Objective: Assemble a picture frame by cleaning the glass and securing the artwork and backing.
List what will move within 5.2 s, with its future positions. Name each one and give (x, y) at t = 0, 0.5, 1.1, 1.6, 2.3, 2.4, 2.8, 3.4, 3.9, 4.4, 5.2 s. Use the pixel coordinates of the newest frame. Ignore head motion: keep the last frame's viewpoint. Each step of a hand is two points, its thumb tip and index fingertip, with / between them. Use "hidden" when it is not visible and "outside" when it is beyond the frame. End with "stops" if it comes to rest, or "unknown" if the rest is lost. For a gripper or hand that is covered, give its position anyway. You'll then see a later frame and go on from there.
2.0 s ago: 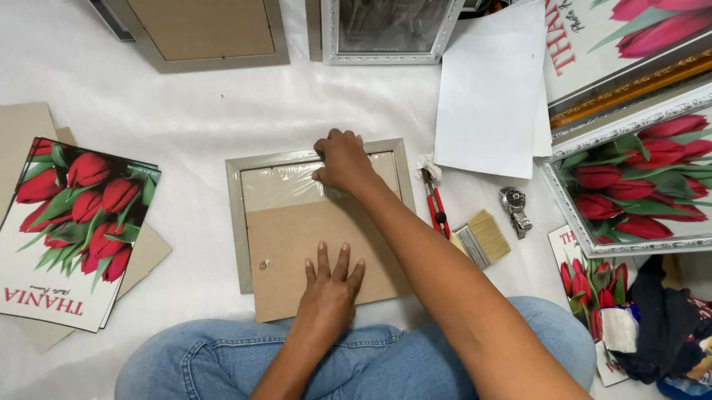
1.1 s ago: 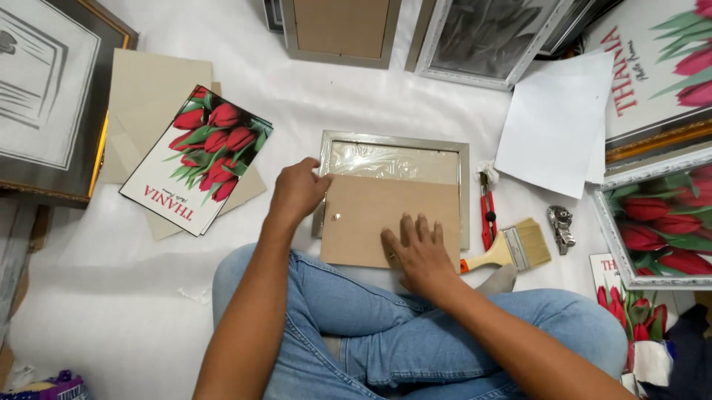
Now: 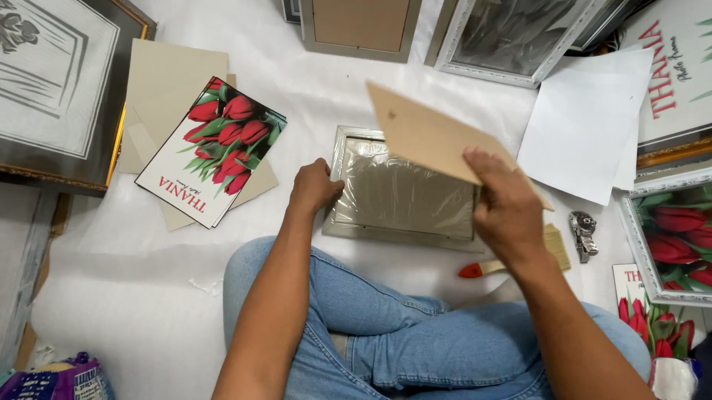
brown backing board: (445, 142) (486, 111) (497, 112) (491, 115) (452, 138) (420, 149) (331, 70) (391, 128) (398, 175) (399, 177) (409, 180)
left hand: (343, 186)/(328, 181) (338, 189)/(325, 183) (475, 212)/(463, 204) (487, 204)/(475, 200) (405, 134)/(401, 131) (324, 113)/(352, 114) (261, 113)/(267, 98) (305, 125)/(317, 121) (341, 151)/(345, 151) (345, 152)/(346, 153) (363, 154)/(359, 161)
right hand: (488, 181)/(466, 154) (534, 150)/(514, 123) (537, 159)/(519, 125) (533, 165)/(513, 133) (480, 174)/(457, 145) (451, 182)/(425, 157) (412, 211)/(413, 179) (466, 177)/(474, 168) (489, 200)/(498, 201) (488, 199)/(494, 205) (469, 178)/(475, 180)

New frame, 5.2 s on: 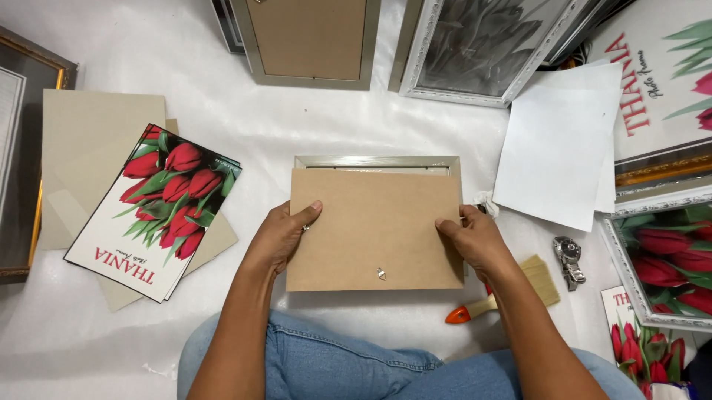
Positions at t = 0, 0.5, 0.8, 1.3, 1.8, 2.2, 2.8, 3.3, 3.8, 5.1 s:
brown backing board: (375, 229) (383, 233) (384, 240) (383, 237) (383, 232) (380, 223) (378, 217) (376, 218) (377, 216) (374, 211)
left hand: (320, 206)/(317, 210) (315, 231)/(308, 220) (317, 234)/(305, 220) (320, 229)/(303, 212) (377, 286)/(397, 239) (372, 276)/(392, 236) (371, 256)/(382, 230) (304, 246)/(286, 226) (315, 242)/(298, 224) (329, 265)/(321, 234)
right hand: (441, 222)/(447, 219) (437, 225)/(459, 208) (441, 234)/(460, 217) (441, 227)/(458, 214) (444, 219)/(458, 207) (441, 231)/(456, 211) (443, 259)/(453, 212) (440, 257)/(453, 217) (437, 249)/(451, 220) (429, 267)/(434, 239)

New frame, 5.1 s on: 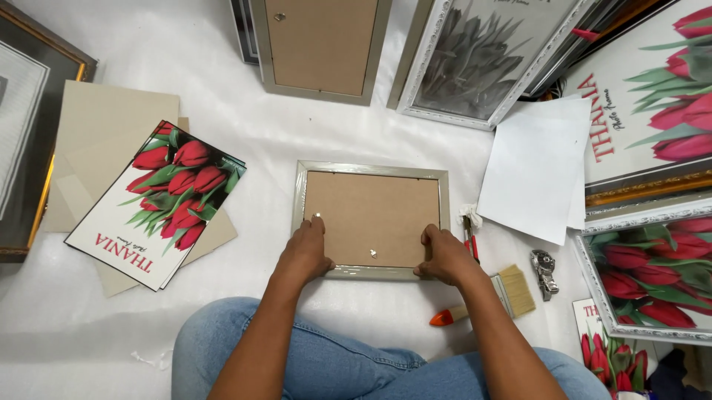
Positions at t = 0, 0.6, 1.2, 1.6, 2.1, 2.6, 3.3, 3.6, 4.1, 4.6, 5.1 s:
brown backing board: (372, 219) (372, 220) (372, 221) (372, 222) (377, 225) (380, 231) (389, 198) (394, 191) (574, 264) outside outside
silver-backed picture frame: (372, 220) (372, 221) (371, 222) (372, 223) (377, 226) (380, 232) (389, 199) (394, 192) (579, 260) outside outside
left hand: (328, 266)/(321, 237) (339, 258)/(321, 230) (343, 207)/(332, 175) (347, 207)/(334, 177) (334, 196)/(318, 172) (321, 211)/(297, 215) (319, 181)/(304, 180) (320, 177)/(305, 174) (419, 243)/(414, 219) (442, 264)/(438, 230) (451, 267)/(433, 232)
right hand: (419, 273)/(425, 248) (415, 268)/(427, 244) (408, 240)/(422, 181) (409, 242)/(422, 182) (423, 239)/(435, 200) (437, 238)/(458, 240) (474, 203)/(493, 180) (469, 209)/(485, 191) (689, 312)/outside outside outside

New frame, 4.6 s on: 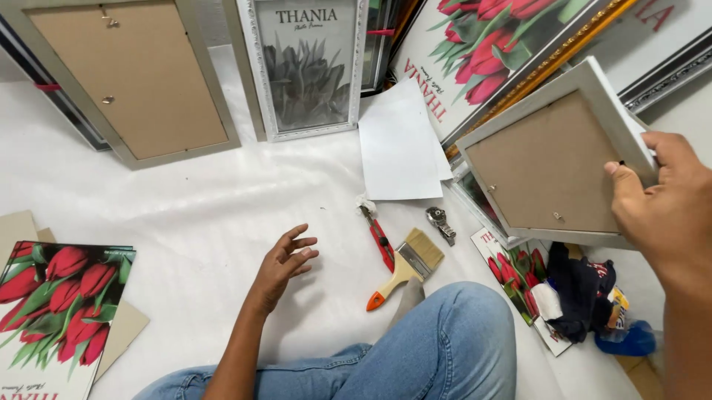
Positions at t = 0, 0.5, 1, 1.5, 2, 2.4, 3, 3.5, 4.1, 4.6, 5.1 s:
brown backing board: (551, 170) (529, 202) (528, 181) (511, 188) stops
silver-backed picture frame: (553, 167) (531, 199) (530, 179) (508, 188) stops
white ornate frame with gray tulip print: (307, 67) (307, 67) (307, 67) (307, 67) (307, 67) (307, 67) (307, 67) (292, 66) (302, 98) (313, 176) (308, 181)
left hand: (310, 252)/(307, 226) (324, 251)/(311, 230) (318, 251)/(286, 228) (322, 250)/(293, 224) (301, 256)/(282, 230) (297, 265)/(283, 234) (283, 254)/(278, 225) (281, 35)/outside (308, 64)/(295, 42) (326, 212)/(317, 200) (279, 183)/(268, 204)
right hand: (627, 167)/(646, 135) (591, 184)/(603, 170) (590, 144)/(609, 123) (546, 151)/(570, 113) (278, 245)/(276, 236) (285, 257)/(286, 253) (278, 247)/(282, 248) (283, 272)/(286, 249) (313, 186)/(301, 190) (391, 174)/(389, 178) (384, 178)/(384, 169)

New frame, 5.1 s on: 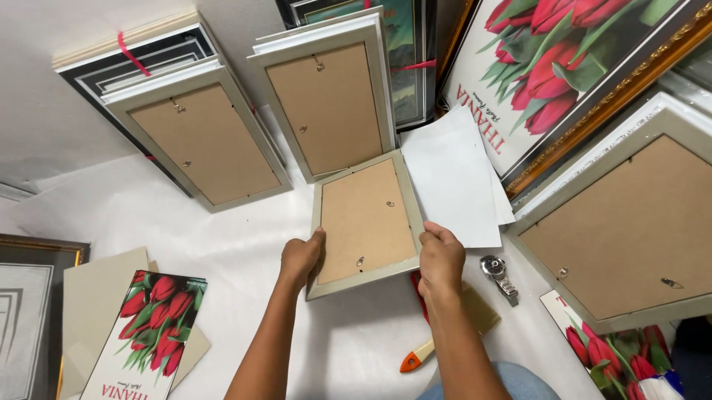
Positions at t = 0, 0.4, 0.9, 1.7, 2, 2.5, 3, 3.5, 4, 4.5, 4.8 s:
white ornate frame with gray tulip print: (362, 222) (331, 247) (294, 266) (327, 305) (331, 296) (345, 283) (349, 295) (352, 306) (352, 301) stops
red utility knife: (418, 291) (418, 291) (418, 291) (418, 291) (418, 291) (418, 291) (428, 291) (412, 270) (345, 260) (349, 261) (361, 253)
left hand: (320, 233)/(314, 251) (297, 255)/(297, 281) (249, 243)/(232, 245) (301, 264)/(287, 249) (246, 320)/(232, 310) (263, 309)/(247, 302) (257, 312)/(245, 308) (264, 315)/(251, 311) (265, 316)/(251, 307) (257, 303)/(242, 289) (258, 302)/(240, 287)
right hand: (421, 237)/(426, 225) (366, 245)/(380, 232) (309, 307)/(329, 302) (290, 361)/(304, 373) (279, 374)/(281, 381) (412, 281)/(417, 273) (425, 295)/(438, 286) (400, 270)/(420, 252) (342, 272)/(350, 270) (359, 267)/(363, 272) (374, 258)/(380, 269)

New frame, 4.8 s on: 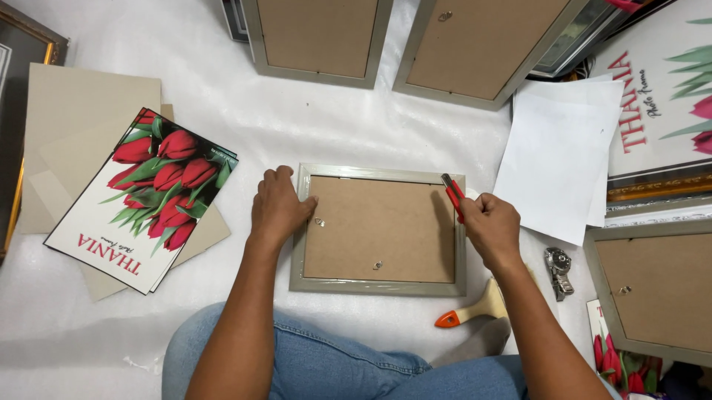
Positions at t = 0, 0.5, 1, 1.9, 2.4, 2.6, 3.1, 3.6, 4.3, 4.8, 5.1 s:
white ornate frame with gray tulip print: (380, 229) (379, 227) (380, 227) (386, 229) (382, 235) (386, 238) (384, 233) (384, 230) (387, 242) stops
red utility knife: (455, 198) (475, 205) (459, 216) (416, 275) (428, 265) (463, 222) (444, 191) (443, 184) (488, 224) (463, 223) (458, 227)
left hand: (311, 202)/(289, 175) (310, 224)/(291, 210) (311, 223)/(294, 209) (333, 271)/(338, 258) (337, 277)/(331, 261) (337, 218)/(333, 193) (342, 180)/(339, 164) (341, 176)/(342, 168) (316, 179)/(310, 166) (303, 233)/(302, 233) (310, 231)/(308, 231)
right hand: (468, 208)/(470, 224) (466, 222)/(470, 223) (455, 232)/(466, 238) (427, 292)/(425, 270) (428, 284)/(430, 265) (464, 236)/(459, 218) (432, 195)/(444, 173) (433, 186)/(443, 178) (482, 236)/(489, 234) (458, 236)/(460, 232) (457, 240)/(457, 232)

